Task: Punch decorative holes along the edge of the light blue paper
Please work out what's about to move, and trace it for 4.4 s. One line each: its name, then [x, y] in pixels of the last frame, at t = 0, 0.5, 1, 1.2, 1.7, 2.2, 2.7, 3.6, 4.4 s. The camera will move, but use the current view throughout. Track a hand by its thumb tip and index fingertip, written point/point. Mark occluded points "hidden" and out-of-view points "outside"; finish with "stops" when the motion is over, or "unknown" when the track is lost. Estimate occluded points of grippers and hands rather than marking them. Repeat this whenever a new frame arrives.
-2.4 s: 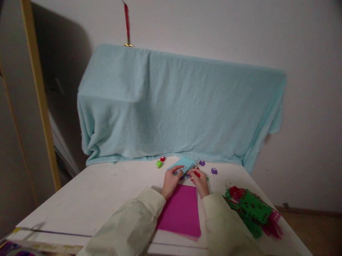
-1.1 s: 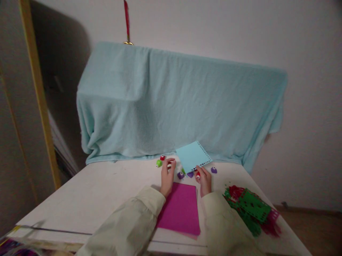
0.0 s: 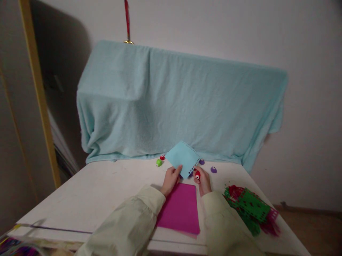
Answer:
light blue paper sheet: [183, 158] [185, 158] [188, 164] [187, 160] [183, 157] [185, 159] [186, 160] stops
red craft punch: [197, 175] [197, 172] [199, 171] [198, 171] [196, 172] [198, 171] [200, 171] [204, 170] [205, 171]
right hand: [197, 167]/[196, 172] [190, 170]/[190, 170] [193, 168]/[193, 170] [192, 168]/[192, 169] [190, 169]/[190, 171] [192, 168]/[192, 169] [194, 167]/[194, 168] [198, 166]/[198, 167] [200, 165]/[200, 165]

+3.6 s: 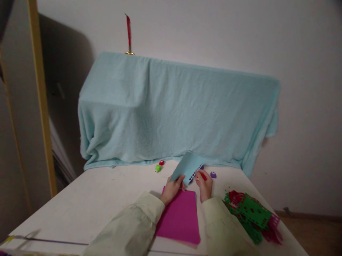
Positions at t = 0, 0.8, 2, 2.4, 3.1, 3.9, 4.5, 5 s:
light blue paper sheet: [188, 167] [186, 167] [167, 159] [168, 160] [169, 161] stops
red craft punch: [203, 176] [204, 176] [196, 179] stops
left hand: [184, 175]/[185, 186] [182, 174]/[183, 182] [172, 169]/[177, 178] [171, 169]/[177, 180] [177, 169]/[181, 177] stops
right hand: [197, 171]/[197, 172] [200, 171]/[199, 170] [194, 180]/[196, 174] [193, 179]/[194, 175] [194, 179]/[196, 174] [196, 176]/[197, 172] [191, 168]/[189, 162] [194, 164]/[196, 158]

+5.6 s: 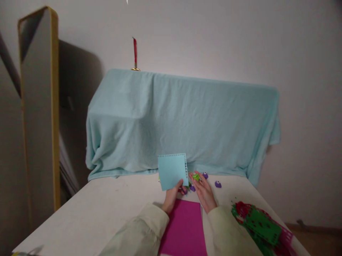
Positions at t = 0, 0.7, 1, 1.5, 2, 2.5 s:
light blue paper sheet: [173, 170] [173, 171] [176, 172] stops
lime green craft punch: [196, 177] [197, 182] [198, 183] stops
left hand: [182, 180]/[185, 187] [183, 181]/[186, 188] [185, 183]/[187, 193] stops
right hand: [197, 180]/[197, 172] [201, 178]/[197, 185] [201, 177]/[199, 187] stops

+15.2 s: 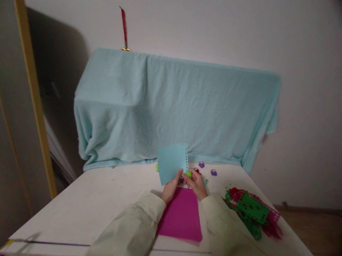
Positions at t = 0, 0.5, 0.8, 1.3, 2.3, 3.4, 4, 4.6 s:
lime green craft punch: [189, 174] [190, 175] [190, 174] [194, 171] [195, 171] [198, 171] [201, 172] [190, 171]
right hand: [185, 176]/[186, 177] [186, 175]/[187, 179] [185, 175]/[187, 177] [197, 167]/[194, 173] [199, 167]/[194, 173] [201, 167]/[196, 174] [205, 167]/[197, 171] [192, 169]/[188, 168]

